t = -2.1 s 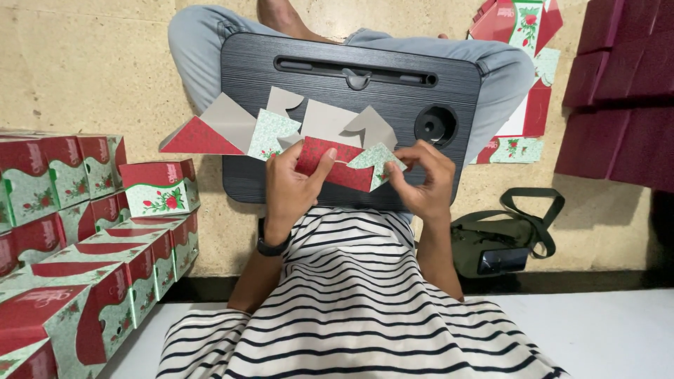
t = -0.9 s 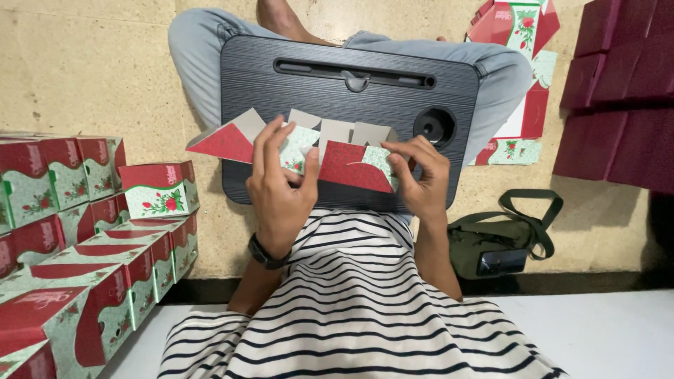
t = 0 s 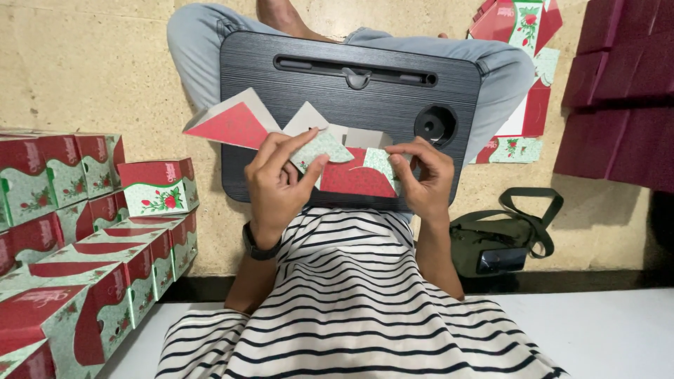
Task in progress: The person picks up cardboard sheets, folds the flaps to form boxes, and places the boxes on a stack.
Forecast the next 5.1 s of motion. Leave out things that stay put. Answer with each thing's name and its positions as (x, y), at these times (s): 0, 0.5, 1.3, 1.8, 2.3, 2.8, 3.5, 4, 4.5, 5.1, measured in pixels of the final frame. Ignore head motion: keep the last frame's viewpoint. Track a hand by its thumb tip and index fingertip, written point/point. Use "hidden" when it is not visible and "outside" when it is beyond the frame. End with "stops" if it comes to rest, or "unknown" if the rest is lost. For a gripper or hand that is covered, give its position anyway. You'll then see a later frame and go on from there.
red and green floral cardboard box: (332, 156) (343, 163) (349, 167) (356, 167) (361, 147) (368, 153) (396, 115) (374, 142) (370, 152) (368, 162)
left hand: (326, 156)/(313, 130) (343, 166)/(344, 143) (367, 215)/(363, 146) (355, 197)/(374, 145) (320, 183)/(319, 142) (319, 191)/(319, 137) (290, 127)/(264, 83) (356, 168)/(353, 140) (335, 159)/(333, 156) (337, 169)/(339, 163)
right hand: (389, 154)/(386, 151) (383, 160)/(379, 158) (381, 159)/(378, 153) (390, 156)/(391, 141) (480, 164)/(449, 136) (416, 202)/(435, 149) (408, 139)/(427, 137) (377, 160)/(412, 151) (431, 136)/(433, 149) (390, 149)/(408, 153)

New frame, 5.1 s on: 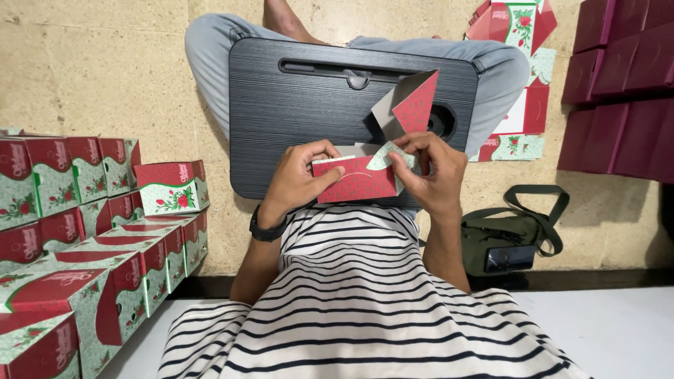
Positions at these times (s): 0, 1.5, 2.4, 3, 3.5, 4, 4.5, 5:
red and green floral cardboard box: (369, 163) (366, 166) (368, 156) (363, 155) (363, 154) (368, 154) (359, 137) (364, 137)
left hand: (340, 171)/(341, 165) (345, 176)/(348, 166) (319, 139)/(319, 140) (346, 149)/(324, 145) (354, 156)/(341, 138) (359, 159)/(368, 153) (272, 117)/(296, 110) (324, 142)/(319, 117)
right hand: (390, 151)/(406, 154) (371, 161)/(374, 154) (386, 153)/(386, 147) (380, 160)/(378, 156) (378, 161)/(375, 154) (380, 160)/(379, 155) (390, 158)/(388, 159) (384, 155)/(384, 156)

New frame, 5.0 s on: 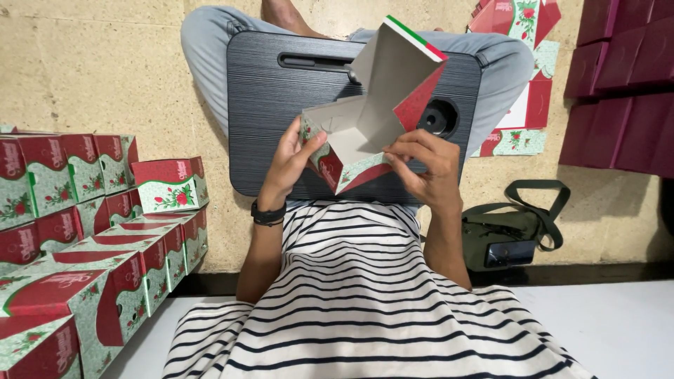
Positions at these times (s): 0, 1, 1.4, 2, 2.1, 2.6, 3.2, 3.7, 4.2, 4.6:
red and green floral cardboard box: (363, 132) (359, 132) (357, 129) (353, 97) (357, 105) (360, 117) (360, 121) stops
left hand: (323, 137)/(318, 111) (326, 128)/(317, 123) (322, 125)/(316, 123) (341, 144)/(308, 115) (352, 157)/(317, 126) (329, 126)/(305, 101) (325, 123)/(307, 105) (317, 123)/(308, 109) (317, 127)/(320, 119) (317, 127)/(322, 127)
right hand: (385, 150)/(385, 151) (381, 153)/(380, 158) (390, 148)/(385, 149) (418, 118)/(417, 114) (407, 120)/(407, 114) (392, 118)/(400, 117) (391, 118)/(395, 113) (400, 117)/(413, 105) (395, 121)/(397, 115) (399, 126)/(389, 120)

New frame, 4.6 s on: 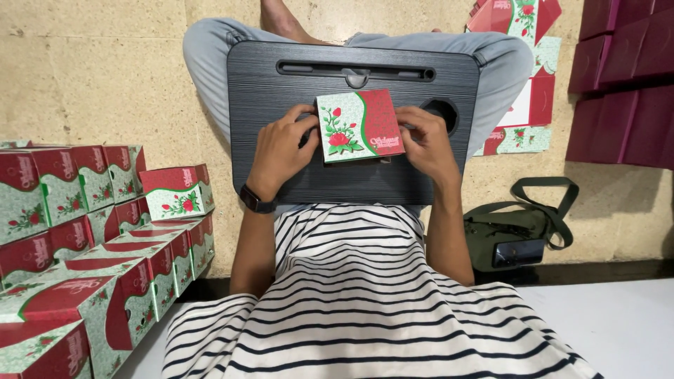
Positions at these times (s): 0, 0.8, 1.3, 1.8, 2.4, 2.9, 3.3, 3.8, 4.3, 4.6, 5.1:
red and green floral cardboard box: (359, 126) (358, 123) (357, 125) (357, 127) (356, 128) (353, 129) (352, 127) (351, 131) (357, 140) (356, 169) (353, 167)
left hand: (315, 129)/(320, 129) (324, 152)/(319, 127) (322, 123)/(317, 128) (329, 131)/(318, 131) (329, 135)/(313, 135) (329, 144)/(312, 132) (326, 141)/(315, 128) (304, 134)/(301, 98) (331, 140)/(321, 99) (342, 142)/(343, 136) (332, 134)/(336, 133)
right hand: (397, 125)/(387, 120) (408, 129)/(385, 124) (391, 118)/(387, 124) (385, 125)/(380, 124) (383, 132)/(381, 125) (380, 141)/(383, 124) (378, 138)/(388, 123) (401, 130)/(409, 102) (384, 136)/(392, 95) (375, 147)/(376, 138) (379, 146)/(377, 120)

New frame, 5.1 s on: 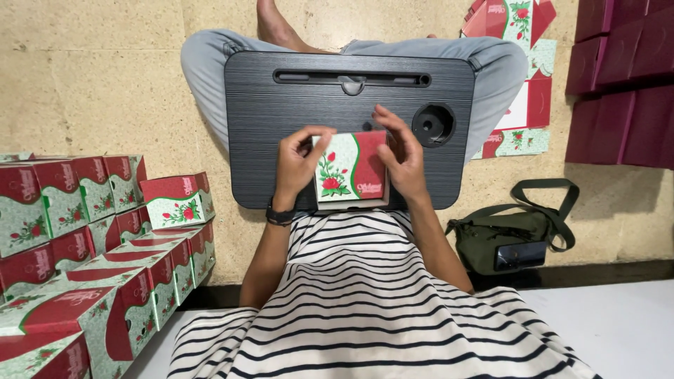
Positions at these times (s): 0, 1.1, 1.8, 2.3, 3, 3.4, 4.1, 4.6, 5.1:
red and green floral cardboard box: (352, 167) (346, 128) (344, 130) (344, 128) (324, 123) (323, 123) (254, 142) (196, 161) (196, 161)
left hand: (330, 136)/(334, 134) (351, 166)/(335, 107) (357, 173)/(345, 117) (364, 196)/(354, 125) (329, 184)/(281, 98) (362, 139)/(293, 80) (305, 147)/(262, 102) (220, 130)/(185, 117) (196, 161)/(159, 138)
right hand: (377, 146)/(375, 120) (367, 160)/(381, 113) (374, 153)/(382, 111) (382, 145)/(385, 121) (371, 142)/(368, 137) (386, 130)/(365, 132) (395, 126)/(381, 133) (397, 126)/(384, 133) (400, 125)/(385, 129)

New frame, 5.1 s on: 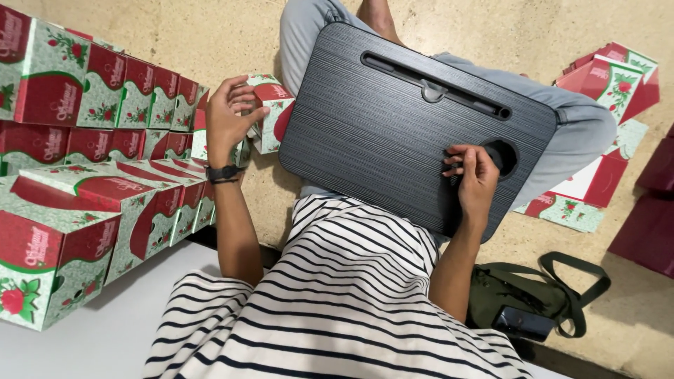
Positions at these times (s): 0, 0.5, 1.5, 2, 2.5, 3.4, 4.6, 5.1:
red and green floral cardboard box: (269, 112) (258, 107) (437, 140) (439, 153) (443, 149) (439, 149) (441, 154) (445, 155)
left hand: (269, 112)/(246, 78) (270, 121)/(230, 70) (403, 167)/(426, 170) (401, 145)/(399, 123) (406, 154)/(407, 135) (407, 166)/(408, 133) (406, 159)/(408, 134) (431, 205)/(515, 183)
right hand: (472, 148)/(455, 147) (472, 151)/(455, 150) (498, 155)/(491, 140) (428, 173)/(455, 152) (414, 180)/(454, 124) (416, 189)/(452, 126) (442, 178)/(476, 131) (504, 176)/(529, 152)

